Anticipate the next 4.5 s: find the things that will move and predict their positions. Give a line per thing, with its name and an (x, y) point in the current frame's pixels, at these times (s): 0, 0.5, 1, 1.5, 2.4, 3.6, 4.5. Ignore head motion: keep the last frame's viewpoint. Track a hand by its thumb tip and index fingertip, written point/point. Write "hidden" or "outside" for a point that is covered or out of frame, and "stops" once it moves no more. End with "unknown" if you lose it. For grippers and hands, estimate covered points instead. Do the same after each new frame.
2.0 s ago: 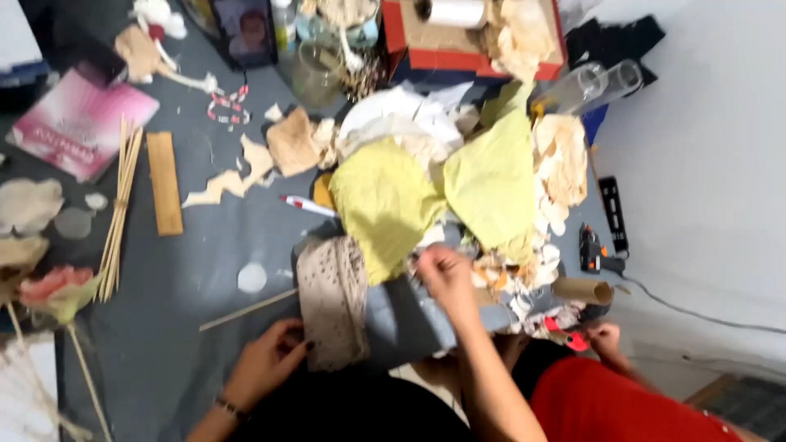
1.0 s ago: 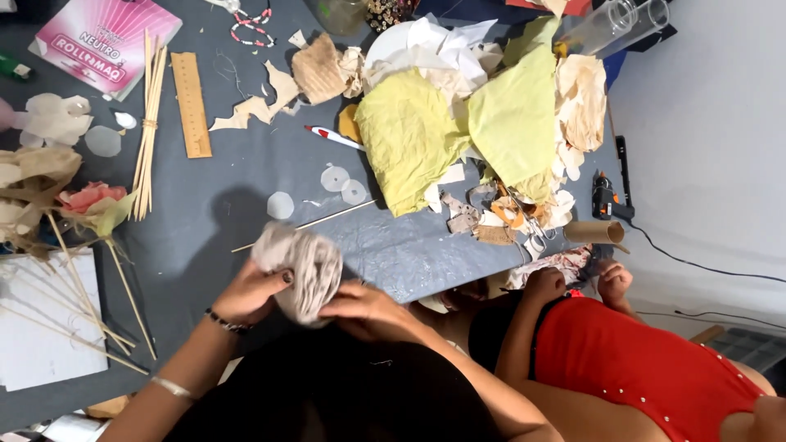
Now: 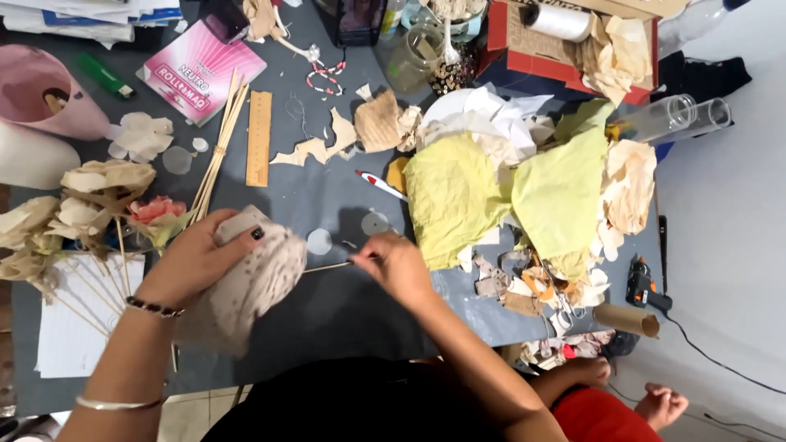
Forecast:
taupe eyelet fabric: (246, 280) (276, 245) (266, 226) stops
single wooden skewer: (338, 265) (338, 289) (360, 287) stops
beige fabric piece: (378, 122) (378, 122) (386, 106) (392, 142) (307, 302) (275, 227) (293, 220)
bunch of cream fabric scraps: (409, 126) (409, 126) (409, 126) (409, 126) (409, 126) (409, 126) (406, 170)
left hand: (255, 235)/(249, 224) (340, 222)/(317, 218) (371, 134)/(389, 96) (378, 142)/(396, 116) (312, 319)/(322, 310) (251, 238)/(231, 233) (310, 258)/(308, 221)
right hand: (350, 258)/(359, 260) (349, 289)/(354, 279) (366, 263)/(366, 258) (415, 208)/(452, 173) (398, 311)/(398, 279) (302, 212)/(307, 176) (404, 169)/(403, 146)

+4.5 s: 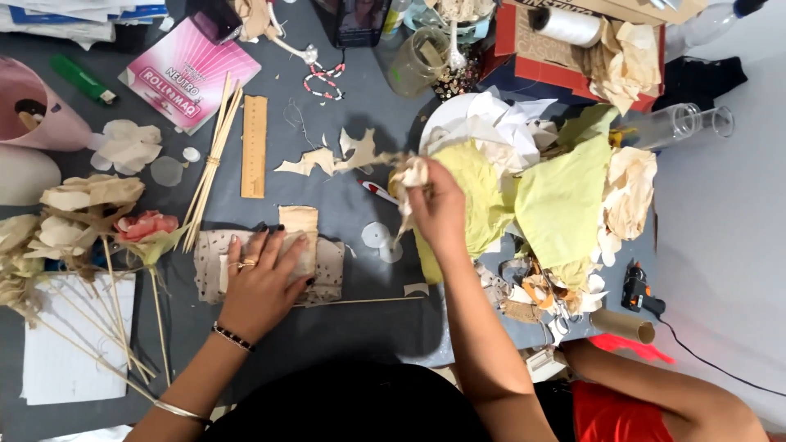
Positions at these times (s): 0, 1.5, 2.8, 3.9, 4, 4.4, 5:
beige fabric piece: (290, 239) (283, 290) stops
bunch of cream fabric scraps: (408, 184) (356, 193) stops
crumpled yellow-green fabric: (476, 203) (681, 236) (484, 372) outside outside (427, 425) (383, 382)
smooth yellow-green fabric: (562, 206) (777, 183) (402, 296) (118, 404) (90, 400) (67, 300) (329, 291)
left hand: (308, 276)/(306, 239) (393, 262)/(407, 211) outside/(434, 410) unknown
right hand: (407, 187)/(407, 164) outside (529, 394)/(551, 346) outside outside (526, 424)/(520, 427) (464, 352)/(534, 296)

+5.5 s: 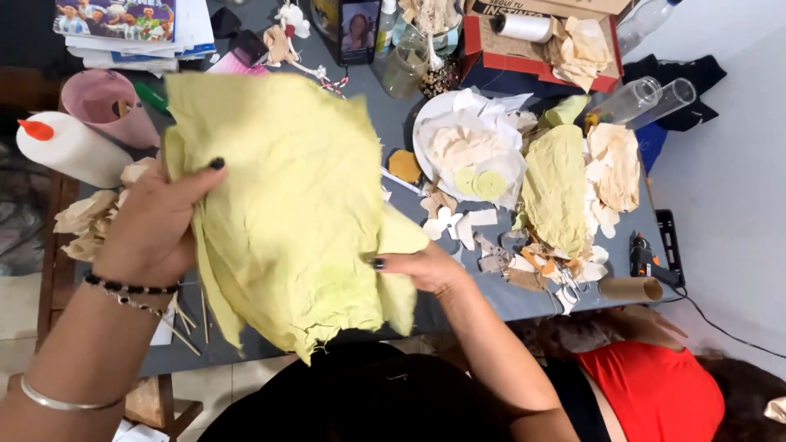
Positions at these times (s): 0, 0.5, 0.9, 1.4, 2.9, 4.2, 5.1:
taupe eyelet fabric: (300, 254) (300, 254) (300, 254) (300, 254) (341, 215) hidden hidden
single wooden skewer: (372, 266) (372, 266) (372, 266) (372, 266) hidden (383, 247) (460, 281)
beige fabric piece: (297, 219) (297, 219) (297, 219) (297, 219) (319, 203) (352, 247) (329, 231)
crumpled yellow-green fabric: (313, 233) (316, 255) (323, 345) hidden (299, 266) (326, 326) (323, 310)
smooth yellow-green fabric: (239, 135) (238, 235) (315, 274) (337, 311) (306, 233) (339, 283) (316, 268)
bundle of wooden skewers: (253, 138) (253, 138) (253, 138) (253, 138) (253, 138) (253, 138) (266, 127)
left hand: (227, 168)/(227, 142) (262, 249)/(270, 230) (187, 286)/(241, 284) (322, 401)/(323, 387) (301, 245)/(300, 217) (321, 294)/(340, 262) (256, 169)/(246, 170)
right hand: (379, 268)/(366, 239) (382, 240)/(384, 215) (411, 244)/(424, 240) (362, 363)/(332, 327) (354, 239)/(367, 214) (411, 256)/(412, 250) (465, 247)/(454, 232)

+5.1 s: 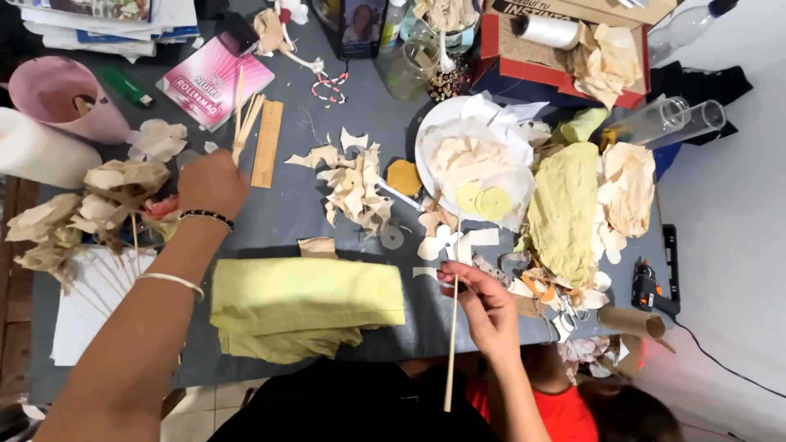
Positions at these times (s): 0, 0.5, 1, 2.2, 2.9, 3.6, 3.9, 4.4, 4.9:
single wooden skewer: (453, 319) (355, 237) (329, 286) (314, 250) hidden hidden hidden hidden hidden
bundle of wooden skewers: (242, 138) (291, 203) (280, 214) (296, 215) (357, 271) (376, 300) (354, 297) (345, 280) (383, 293)
left hand: (236, 172)/(225, 173) (290, 243)/(308, 220) (285, 243)/(300, 249) (305, 252)/(324, 238) (350, 320)/(359, 328) (345, 317)/(334, 323) (329, 312)/(320, 316) (304, 308)/(311, 293) (328, 308)/(328, 315)
right hand: (461, 286)/(450, 267) (380, 266)/(374, 257) (347, 298)/(337, 288) (326, 281)/(321, 270) (385, 276)/(394, 254) (445, 245)/(420, 259) (375, 286)/(361, 275) (331, 289)/(321, 282) (378, 307)/(366, 292)

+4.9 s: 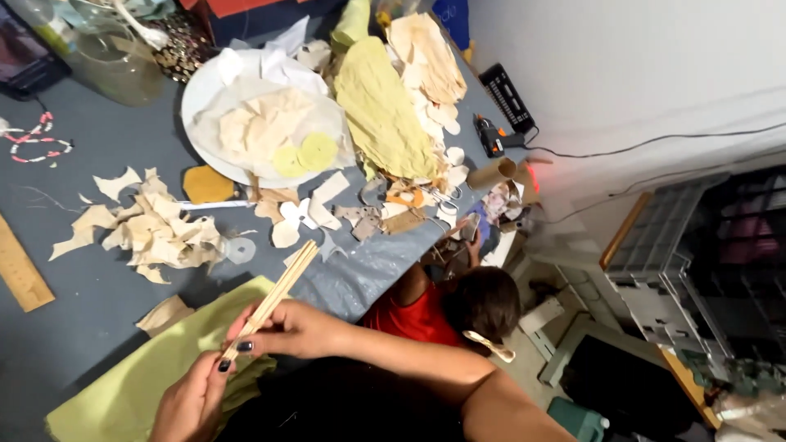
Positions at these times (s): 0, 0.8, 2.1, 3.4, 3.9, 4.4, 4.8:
bundle of wooden skewers: (260, 314) (217, 149) (63, 124) (99, 127) stops
left hand: (220, 365)/(229, 367) (190, 390)/(186, 372) (179, 384)/(185, 378) outside outside outside (187, 374)/(183, 334)
right hand: (247, 341)/(228, 335) (241, 162)/(222, 142) (73, 142)/(20, 120) (207, 308)/(208, 310) (211, 308)/(212, 311) (208, 294)/(199, 294) (245, 233)/(255, 236)

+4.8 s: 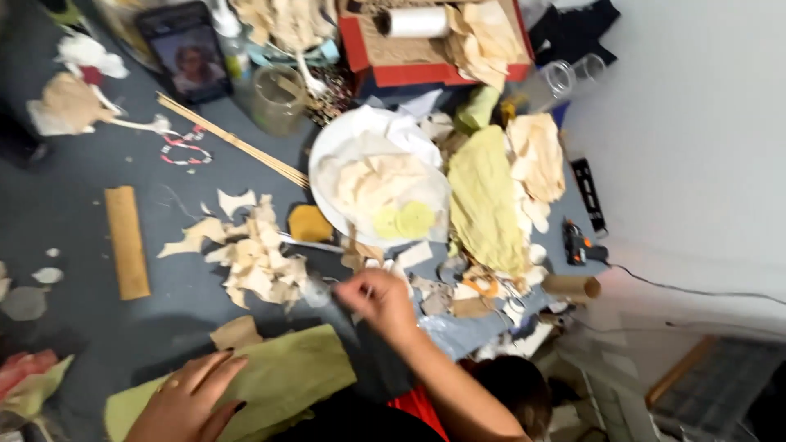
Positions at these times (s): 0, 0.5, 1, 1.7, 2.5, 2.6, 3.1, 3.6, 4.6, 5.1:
cream fabric piece: (378, 182) (370, 189) (399, 322) outside (241, 404) (236, 410) (246, 382) stops
sheer white fabric: (387, 184) (387, 184) (387, 184) (387, 184) (387, 184) (387, 184) (387, 184) (373, 168) (436, 151) (422, 227)
left hand: (236, 400)/(243, 356) (249, 425)/(245, 381) (360, 394)/(279, 276) outside (195, 433)/(195, 433) outside/(181, 441) (289, 413)/(277, 367) (293, 408)/(277, 362) (292, 417)/(277, 372) (289, 436)/(270, 388)
right hand: (341, 290)/(348, 294) (398, 181)/(397, 174) (443, 269)/(432, 257) (281, 431)/(276, 403) (267, 406)/(253, 376) (270, 402)/(254, 375) (325, 336)/(315, 326) (398, 178)/(420, 160) (496, 162)/(488, 145) (482, 233)/(477, 239)

